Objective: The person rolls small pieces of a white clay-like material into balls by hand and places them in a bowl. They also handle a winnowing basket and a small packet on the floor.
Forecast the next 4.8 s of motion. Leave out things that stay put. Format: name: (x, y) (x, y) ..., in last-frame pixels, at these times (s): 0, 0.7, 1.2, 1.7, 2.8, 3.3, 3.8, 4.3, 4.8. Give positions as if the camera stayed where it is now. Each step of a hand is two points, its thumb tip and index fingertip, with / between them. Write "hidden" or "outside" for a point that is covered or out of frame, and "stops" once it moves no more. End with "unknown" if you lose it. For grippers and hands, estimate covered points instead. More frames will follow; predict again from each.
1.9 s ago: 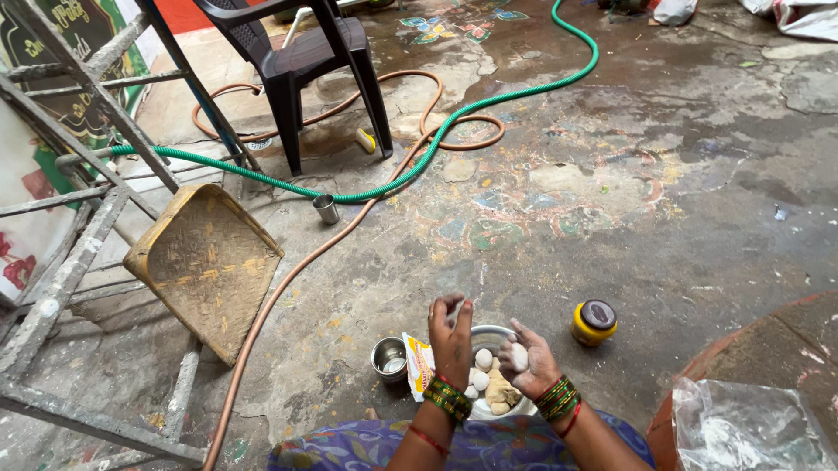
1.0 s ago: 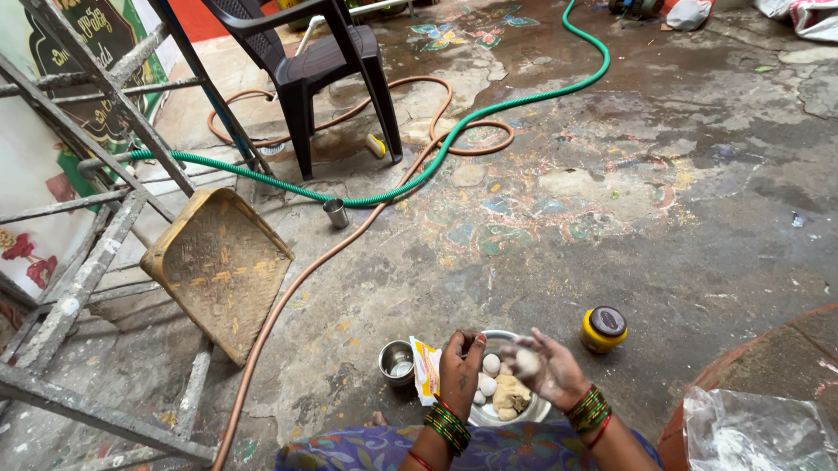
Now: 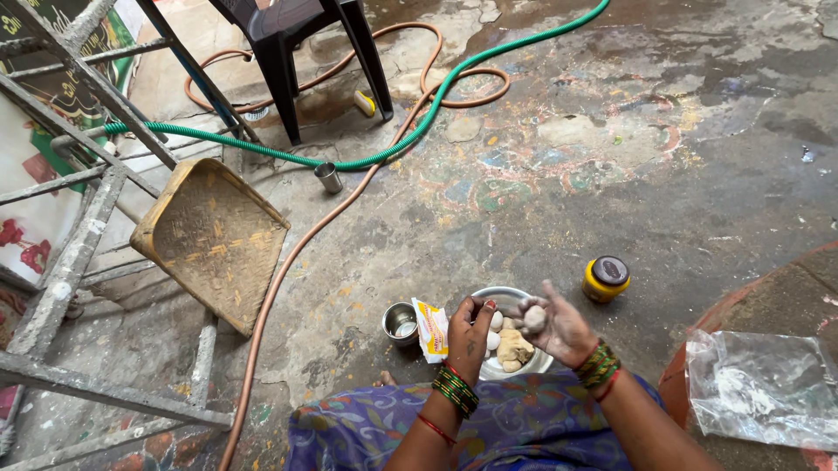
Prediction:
smooth white dough ball: (534, 318) (542, 318) (542, 321) hidden (514, 335) (510, 348) (520, 352) (526, 351) hidden
left hand: (491, 304)/(492, 311) (491, 307)/(493, 314) (487, 307)/(493, 312) (478, 299)/(491, 280) (483, 329)/(488, 273) (482, 333)/(478, 275) (503, 331)/(504, 274) (521, 336)/(514, 282) (548, 343)/(542, 291)
right hand: (548, 287)/(531, 306) (554, 289)/(536, 301) (546, 283)/(541, 303) (479, 322)/(475, 289) (532, 311)/(523, 264) (533, 324)/(511, 285) (565, 322)/(519, 291) (586, 326)/(537, 283) (598, 312)/(540, 273)

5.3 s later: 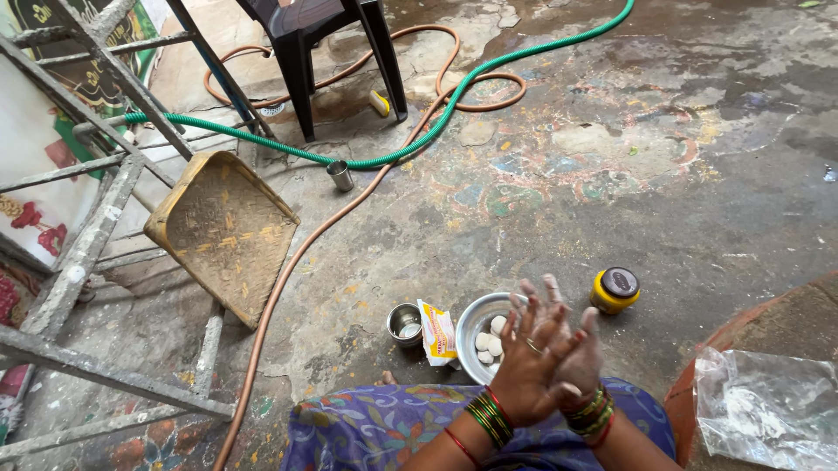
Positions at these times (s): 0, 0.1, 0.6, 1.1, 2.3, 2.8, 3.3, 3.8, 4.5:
smooth white dough ball: hidden hidden hidden hidden (526, 350) (504, 336) stops
large beige dough lump: hidden hidden hidden hidden (497, 354) (497, 354) (491, 349) (501, 360) (510, 368)
left hand: (581, 387)/(585, 331) (577, 378)/(583, 318) (573, 361)/(565, 299) (577, 359)/(570, 299) (463, 348)/(457, 328) (474, 376)/(474, 357) (474, 386)/(477, 365) (496, 382)/(496, 360) (511, 386)/(512, 358)
right hand: (599, 313)/(546, 282) (578, 327)/(538, 292) (576, 329)/(522, 305) (602, 320)/(534, 298) (542, 322)/(525, 334) (506, 344)/(503, 354) (507, 376)/(520, 352) (517, 371)/(519, 357) (526, 382)/(525, 372)

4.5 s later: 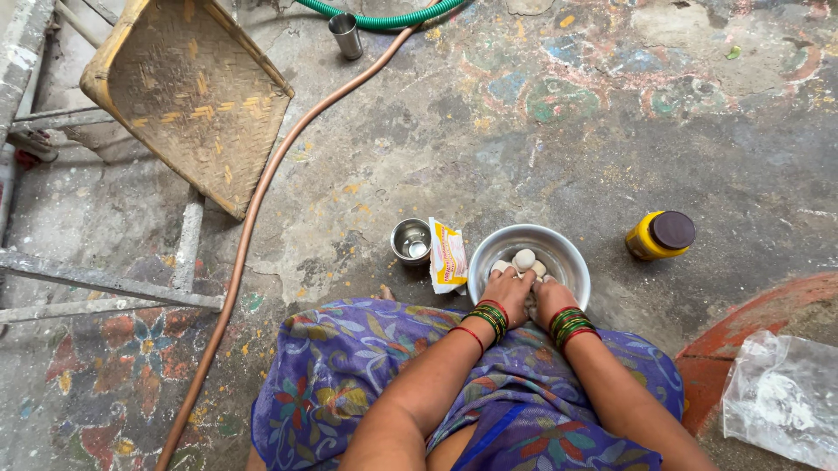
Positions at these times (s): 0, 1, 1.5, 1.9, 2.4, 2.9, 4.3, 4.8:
small pale dough ball: hidden (569, 300) (585, 281) (581, 296) (676, 294) (672, 321) (819, 376) outside
large beige dough lump: (532, 297) (538, 291) (545, 309) (545, 309) (548, 289) (549, 286) (570, 301) (570, 301)
left hand: (523, 308)/(530, 280) (528, 303)/(530, 301) (550, 273)/(560, 271) (564, 288)/(566, 281) (544, 287)/(545, 272) (544, 305)/(545, 300) (510, 279)/(512, 265) (507, 278)/(509, 264)
right hand: (536, 301)/(537, 292) (577, 295)/(565, 286) (583, 287)/(584, 269) (565, 301)/(570, 284) (696, 279)/(683, 270) (694, 275)/(687, 312) outside/(826, 361) outside

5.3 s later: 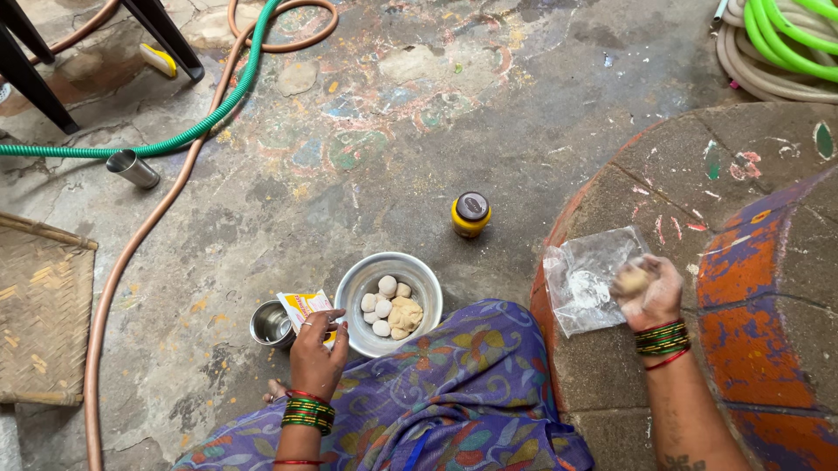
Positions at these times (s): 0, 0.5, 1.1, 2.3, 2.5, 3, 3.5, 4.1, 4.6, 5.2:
small pale dough ball: (632, 281) (602, 290) (617, 274) (596, 272) (533, 264) (371, 294) (371, 301) (370, 308) (356, 297) (375, 286)
left hand: (344, 326)/(341, 314) (338, 325)/(336, 310) (331, 329)/(328, 314) (335, 329)/(332, 315) (331, 333)/(328, 320) (227, 413)/(219, 395) outside outside (245, 306)/(244, 295) (358, 250)/(355, 253)
right hand: (650, 254)/(643, 268) (610, 297)/(609, 288) (632, 275)/(625, 265) (598, 252)/(587, 249) (529, 241)/(524, 235) (384, 278)/(373, 281) (366, 275)/(377, 297) (359, 284)/(355, 290) (370, 275)/(358, 281) (371, 265)/(365, 271)

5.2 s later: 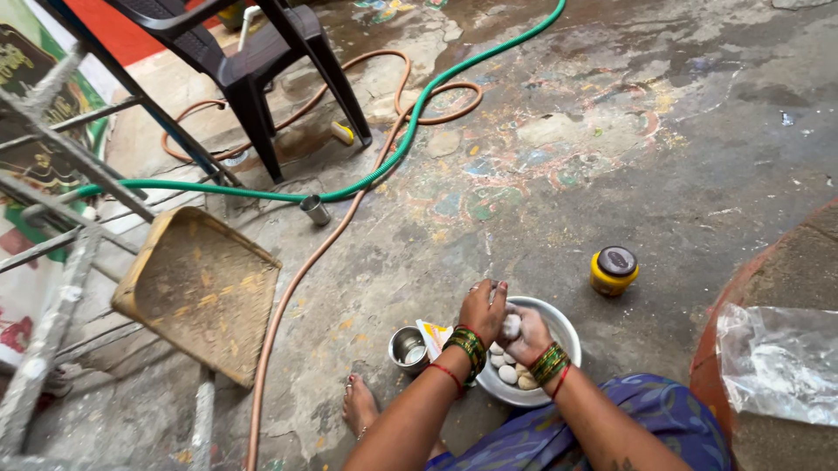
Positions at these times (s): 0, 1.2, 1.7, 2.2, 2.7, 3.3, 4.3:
left hand: (503, 285)/(498, 288) (540, 305)/(526, 271) (536, 299)/(523, 263) (534, 307)/(530, 270) (535, 311)/(524, 273) (537, 322)/(523, 280) (524, 314)/(510, 277)
right hand: (507, 304)/(502, 309) (544, 287)/(506, 279) (547, 292)/(503, 285) (566, 289)/(509, 287) (578, 282)/(520, 267) (549, 290)/(495, 283) (535, 288)/(490, 288)

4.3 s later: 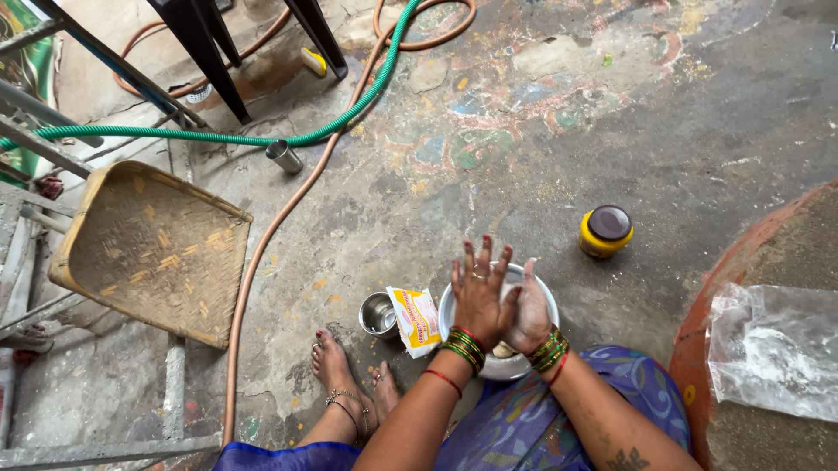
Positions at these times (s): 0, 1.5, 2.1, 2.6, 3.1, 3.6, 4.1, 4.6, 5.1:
small rough beige dough piece: hidden hidden hidden hidden (520, 307) (535, 291) (534, 307) (519, 285) (523, 307)
left hand: (520, 290)/(507, 248) (440, 321)/(440, 303) (487, 379)/(484, 359) (520, 356)/(505, 332) (521, 358)/(519, 347) (518, 362)/(508, 337) (501, 352)/(494, 340) (492, 344)/(490, 336) (476, 339)/(482, 334)
right hand: (534, 261)/(485, 257) (504, 293)/(500, 290) (514, 319)/(520, 317) (506, 327)/(510, 325) (522, 293)/(511, 294) (539, 272)/(514, 280) (530, 270)/(527, 289) (529, 277)/(513, 276) (516, 288)/(513, 286)

